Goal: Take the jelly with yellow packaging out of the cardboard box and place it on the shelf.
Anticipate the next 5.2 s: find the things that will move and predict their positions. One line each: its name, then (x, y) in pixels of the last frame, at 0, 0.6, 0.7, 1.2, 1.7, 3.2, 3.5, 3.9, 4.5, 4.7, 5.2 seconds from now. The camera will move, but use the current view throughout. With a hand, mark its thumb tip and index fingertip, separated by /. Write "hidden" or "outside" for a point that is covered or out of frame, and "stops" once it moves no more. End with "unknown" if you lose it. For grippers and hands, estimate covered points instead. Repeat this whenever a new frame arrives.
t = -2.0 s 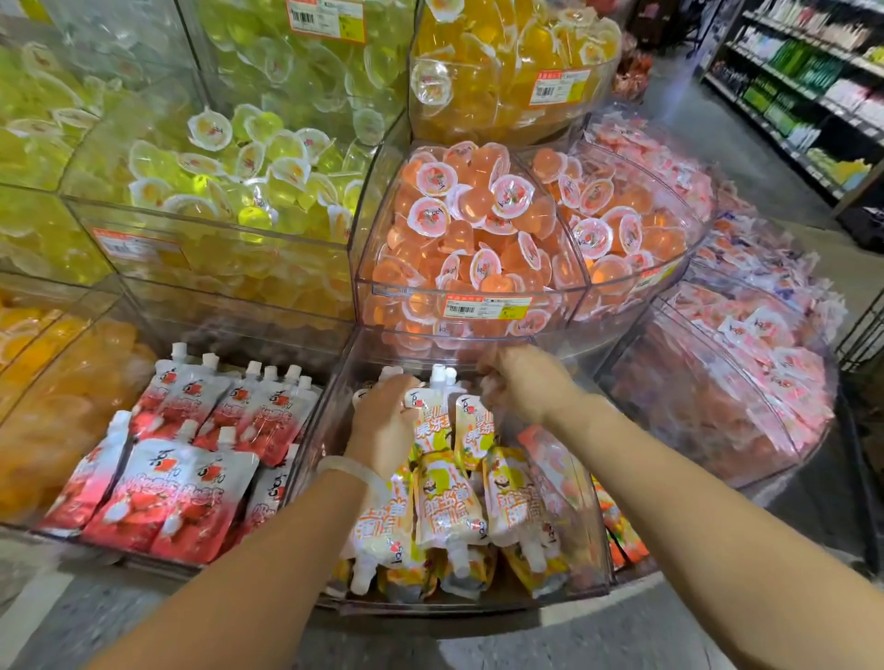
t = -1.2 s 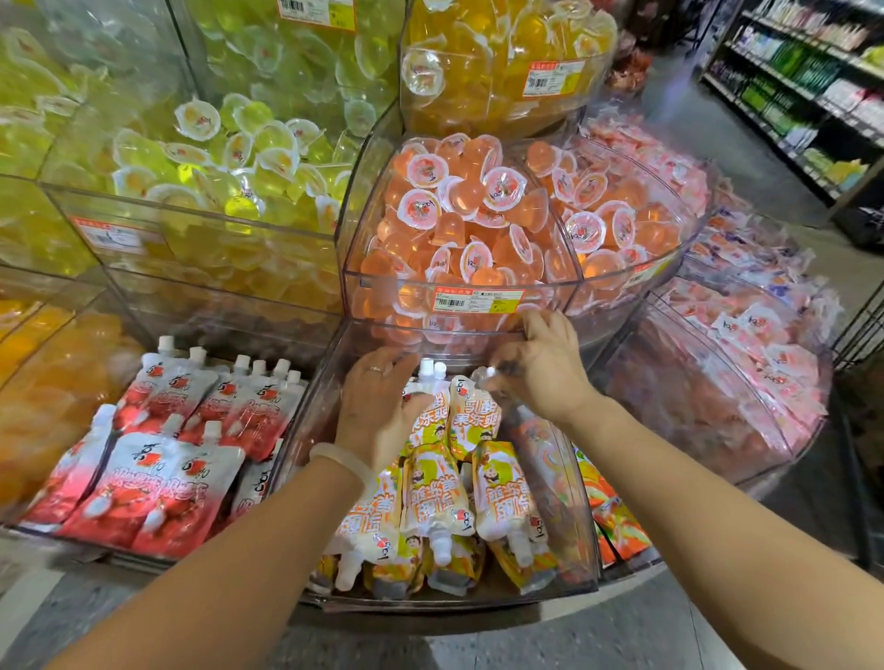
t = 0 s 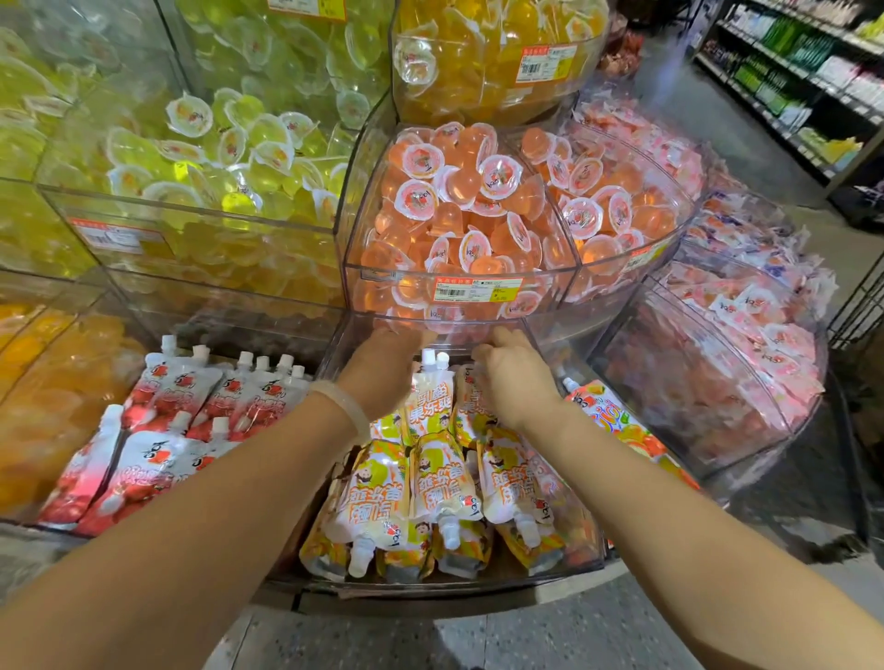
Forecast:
left hand: (403, 356)/(421, 331) (382, 376)/(400, 333) (391, 378)/(396, 335) (385, 419)/(381, 372) (389, 425)/(376, 364) outside outside outside outside outside outside/(869, 368)
right hand: (486, 369)/(479, 358) (440, 375)/(424, 341) (446, 372)/(434, 333) (497, 432)/(508, 383) (507, 428)/(512, 369) outside outside outside outside outside outside

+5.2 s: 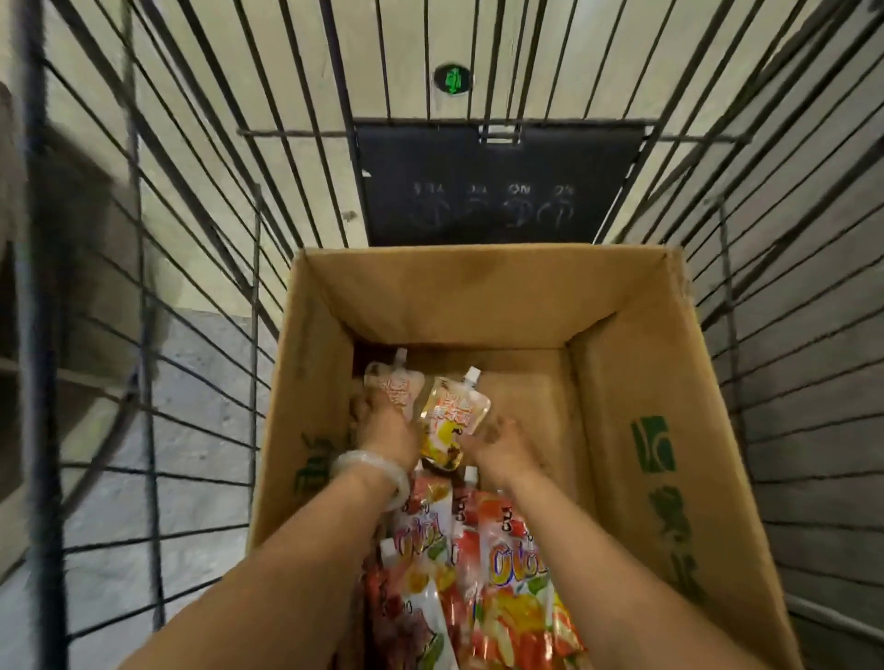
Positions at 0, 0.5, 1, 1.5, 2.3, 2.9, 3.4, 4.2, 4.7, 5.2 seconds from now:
yellow jelly pouch: (394, 391) (408, 397) (442, 425) hidden hidden hidden hidden hidden hidden hidden
yellow jelly pouch: (450, 420) (454, 418) (526, 418) hidden hidden hidden hidden hidden hidden hidden
left hand: (415, 411)/(373, 382) (433, 414)/(392, 411) (474, 453)/(453, 430) unknown
right hand: (462, 442)/(485, 426) (437, 434)/(457, 430) (491, 443)/(507, 418) unknown

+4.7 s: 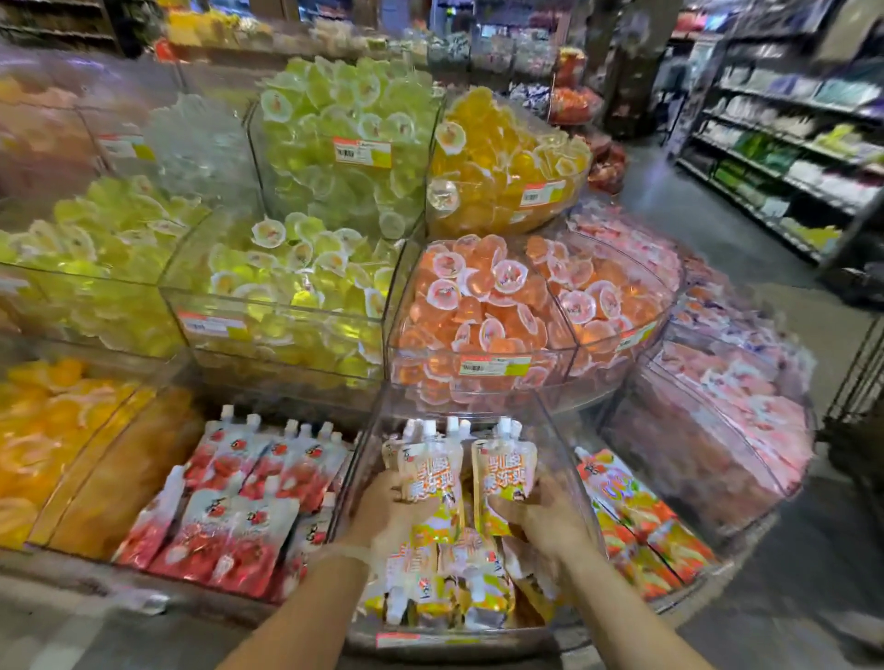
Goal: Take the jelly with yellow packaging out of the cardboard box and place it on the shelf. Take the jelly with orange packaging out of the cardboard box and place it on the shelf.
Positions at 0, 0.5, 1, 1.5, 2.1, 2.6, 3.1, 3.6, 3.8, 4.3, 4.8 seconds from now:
yellow jelly pouch: (503, 482) (490, 479) (484, 478) (486, 471) (480, 483) hidden hidden hidden hidden hidden hidden
left hand: (439, 502)/(419, 476) (428, 492)/(414, 475) (438, 505)/(413, 457) (436, 502)/(446, 481) (448, 478)/(443, 389) (547, 492)/(550, 388) outside outside outside outside outside
right hand: (487, 504)/(498, 487) (492, 491)/(511, 492) (496, 484)/(505, 475) (479, 511)/(475, 483) (485, 492)/(492, 407) (556, 502)/(572, 413) outside outside outside outside outside

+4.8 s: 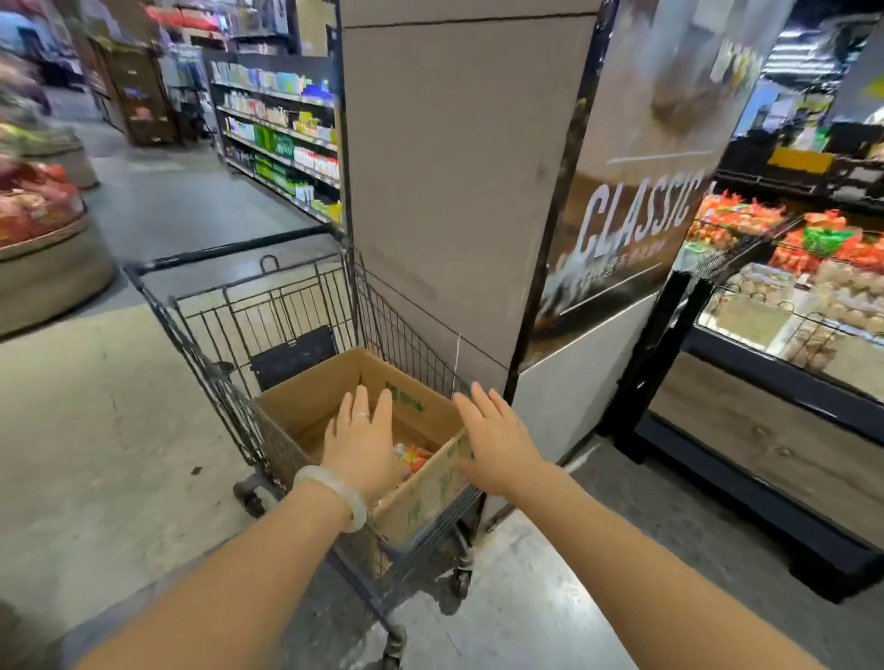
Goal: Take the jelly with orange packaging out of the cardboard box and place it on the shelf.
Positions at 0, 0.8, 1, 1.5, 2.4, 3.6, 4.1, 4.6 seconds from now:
orange Cici jelly pouch: hidden (383, 479) (383, 479) (375, 504) (362, 478) (272, 329) outside hidden
orange Cici jelly pouch: hidden (395, 446) (395, 446) (392, 465) (387, 468) (290, 314) (41, 493) hidden
left hand: (411, 447)/(383, 379) (378, 401)/(349, 395) (378, 428)/(354, 431) (375, 497)/(366, 515) (378, 475)/(363, 484) (278, 350)/(248, 346) (24, 583)/outside unknown
right hand: (452, 454)/(453, 386) (386, 389)/(384, 368) (389, 425)/(387, 408) (386, 462)/(397, 446) (386, 473)/(384, 468) (288, 327)/(272, 317) (44, 520)/outside unknown

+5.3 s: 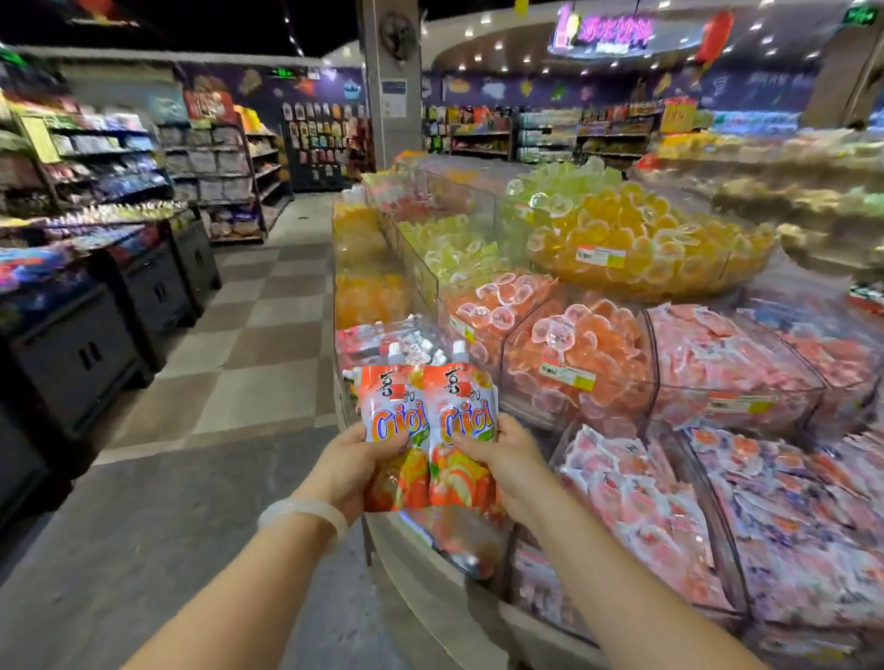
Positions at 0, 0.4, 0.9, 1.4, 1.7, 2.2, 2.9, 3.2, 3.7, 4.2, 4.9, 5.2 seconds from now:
orange Cici jelly pouch: (395, 434) (445, 368) (465, 417) (454, 452) (454, 452) (450, 451) (449, 439) (437, 441) (437, 441) hidden hidden hidden
orange Cici jelly pouch: (463, 434) (497, 385) (493, 433) (489, 468) (494, 484) (486, 476) (477, 462) (462, 448) (462, 448) hidden hidden hidden
left hand: (413, 441)/(415, 432) (457, 386)/(451, 381) (487, 430)/(471, 438) (453, 461)/(444, 460) (453, 463)/(444, 447) (447, 471)/(461, 456) (467, 459)/(478, 432) (479, 439)/(491, 409) (559, 485)/(587, 422) unknown
right hand: (446, 442)/(461, 423) (489, 390)/(510, 391) (489, 443)/(507, 441) (475, 472)/(497, 473) (485, 484)/(505, 490) (482, 471)/(511, 478) (479, 461)/(506, 453) (488, 437)/(517, 421) (568, 492)/(615, 449) unknown

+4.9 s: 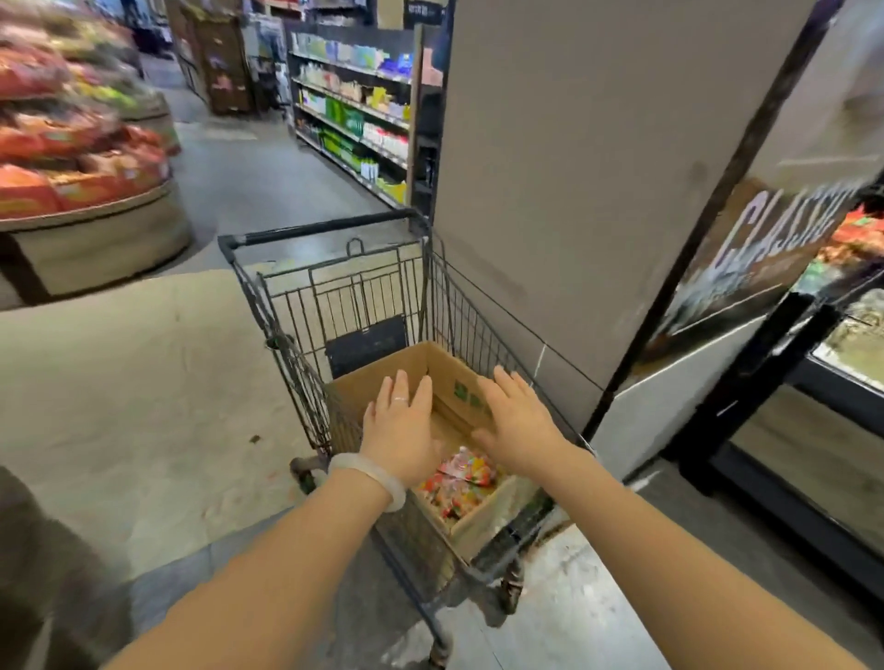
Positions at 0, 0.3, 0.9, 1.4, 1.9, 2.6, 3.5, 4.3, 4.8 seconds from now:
orange Cici jelly pouch: hidden hidden (421, 423) (407, 465) (408, 478) (408, 399) hidden hidden hidden
orange Cici jelly pouch: hidden hidden (470, 427) (459, 456) (461, 469) (439, 370) hidden hidden hidden
left hand: (443, 432)/(425, 366) (445, 408)/(421, 368) (435, 419)/(412, 417) (422, 472)/(406, 479) (426, 472)/(421, 484) (415, 394)/(405, 395) unknown
right hand: (473, 427)/(478, 368) (462, 399)/(464, 359) (457, 406)/(456, 398) (458, 462)/(458, 442) (456, 473)/(461, 468) (434, 373)/(434, 369) unknown

